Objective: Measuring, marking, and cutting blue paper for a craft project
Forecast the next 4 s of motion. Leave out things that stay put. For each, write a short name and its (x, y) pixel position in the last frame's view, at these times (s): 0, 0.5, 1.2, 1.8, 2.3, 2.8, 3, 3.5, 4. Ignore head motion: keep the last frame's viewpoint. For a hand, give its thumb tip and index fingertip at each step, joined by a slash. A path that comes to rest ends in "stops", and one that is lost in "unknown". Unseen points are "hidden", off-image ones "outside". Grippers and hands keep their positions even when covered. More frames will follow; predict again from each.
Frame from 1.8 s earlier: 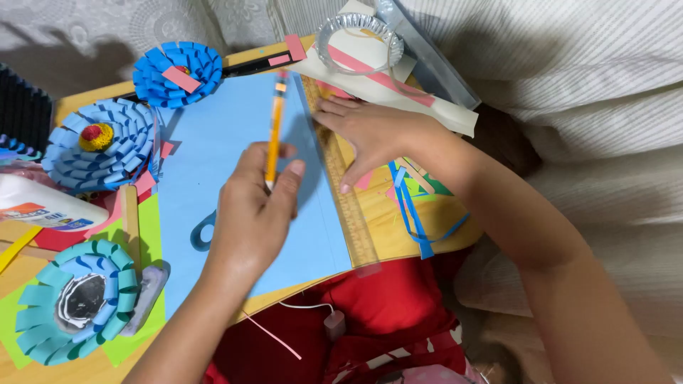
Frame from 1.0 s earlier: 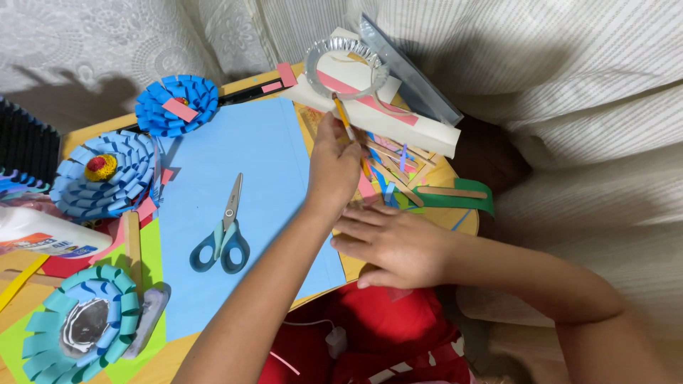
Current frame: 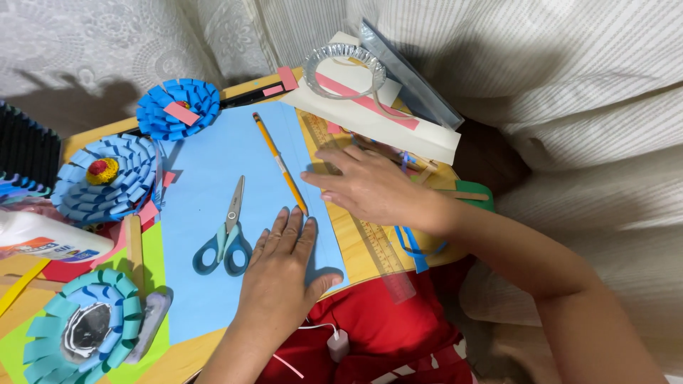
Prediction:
light blue paper sheet: (245, 208) (239, 214) (241, 221) (302, 198) (316, 202) (293, 112) (259, 93) (194, 69) (177, 67)
blue-handled scissors: (229, 225) (229, 225) (229, 225) (229, 225) (317, 204) (248, 217) (293, 274) (304, 276) (301, 253)
yellow pencil: (281, 163) (301, 147) (330, 165) stops
left hand: (340, 277)/(310, 219) (321, 250)/(308, 219) (241, 259)/(226, 245) (270, 260)/(239, 237) (322, 241)/(300, 221) (266, 255)/(252, 229) (319, 310)/(300, 283) (316, 319)/(305, 272) (305, 302)/(300, 244)
right hand: (326, 194)/(306, 176) (329, 173)/(316, 168) (296, 218)/(292, 213) (360, 208)/(344, 205) (375, 198)/(361, 202) (373, 165)/(355, 140) (355, 161)/(337, 118) (320, 137)/(306, 82) (317, 123)/(307, 59)

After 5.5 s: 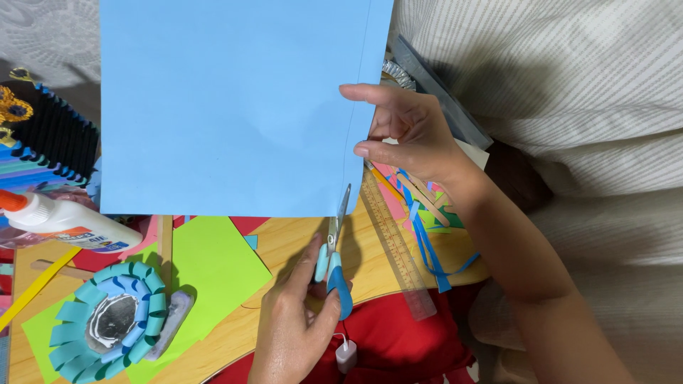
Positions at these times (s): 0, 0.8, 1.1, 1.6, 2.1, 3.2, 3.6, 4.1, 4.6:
light blue paper sheet: (240, 91) (240, 85) (242, 86) (229, 89) (219, 99) (220, 104) (209, 121) (218, 119) (224, 126)
blue-handled scissors: (331, 249) (330, 252) (330, 254) (329, 253) (333, 252) (334, 245) (341, 243) (350, 254) (352, 260)
left hand: (335, 292)/(320, 233) (329, 294)/(320, 236) (329, 297)/(321, 239) (328, 295)/(320, 241) (330, 294)/(324, 237) (328, 285)/(324, 235) (335, 282)/(338, 258) (344, 290)/(347, 271) (346, 294)/(348, 261)
right hand: (356, 149)/(348, 92) (356, 145)/(349, 89) (357, 148)/(346, 95) (354, 148)/(345, 95) (354, 154)/(343, 103) (354, 158)/(341, 109) (352, 175)/(338, 125) (362, 188)/(349, 135) (366, 189)/(349, 141)

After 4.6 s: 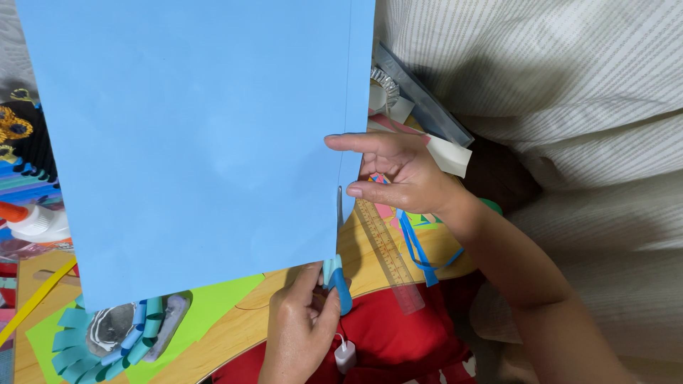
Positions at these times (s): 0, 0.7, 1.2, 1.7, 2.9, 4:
light blue paper sheet: (208, 133) (259, 158) (244, 233) (246, 227) (237, 240) (235, 235)
blue-handled scissors: (335, 255) (344, 267) (346, 272) (346, 269) (341, 266) (341, 261)
left hand: (335, 290)/(336, 258) (340, 304)/(340, 293) (340, 309)/(341, 302) (339, 305)/(334, 312) (332, 289)/(321, 319) (333, 284)/(338, 293)
right hand: (346, 188)/(327, 143) (363, 209)/(334, 167) (365, 217)/(331, 178) (363, 218)/(333, 179) (362, 218)/(320, 171) (357, 220)/(324, 169)

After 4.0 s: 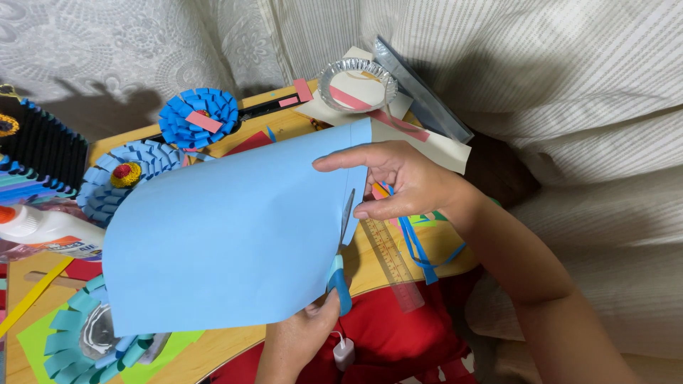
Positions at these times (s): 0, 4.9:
light blue paper sheet: (229, 235) (260, 206)
left hand: (330, 283)/(335, 292) (341, 375)/(336, 370)
right hand: (354, 219)/(321, 166) (352, 187)/(332, 127)

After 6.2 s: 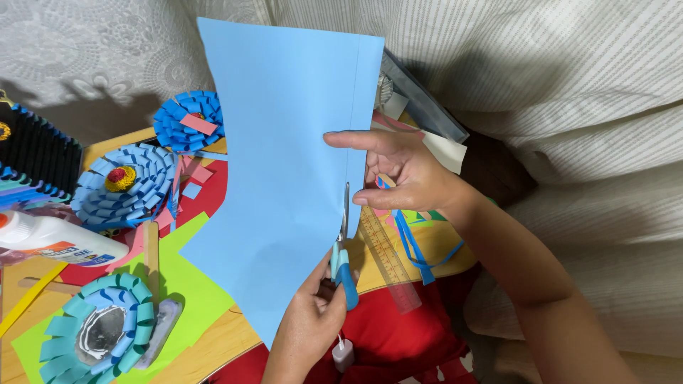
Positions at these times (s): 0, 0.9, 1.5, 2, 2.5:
light blue paper sheet: (286, 176) (272, 169) (276, 169) stops
left hand: (348, 280)/(347, 244) (318, 269)/(315, 273) (338, 281)/(338, 290) (338, 285)/(338, 290) (336, 288)/(334, 293)
right hand: (352, 201)/(330, 141) (358, 203)/(334, 163) (361, 202)/(326, 176) stops

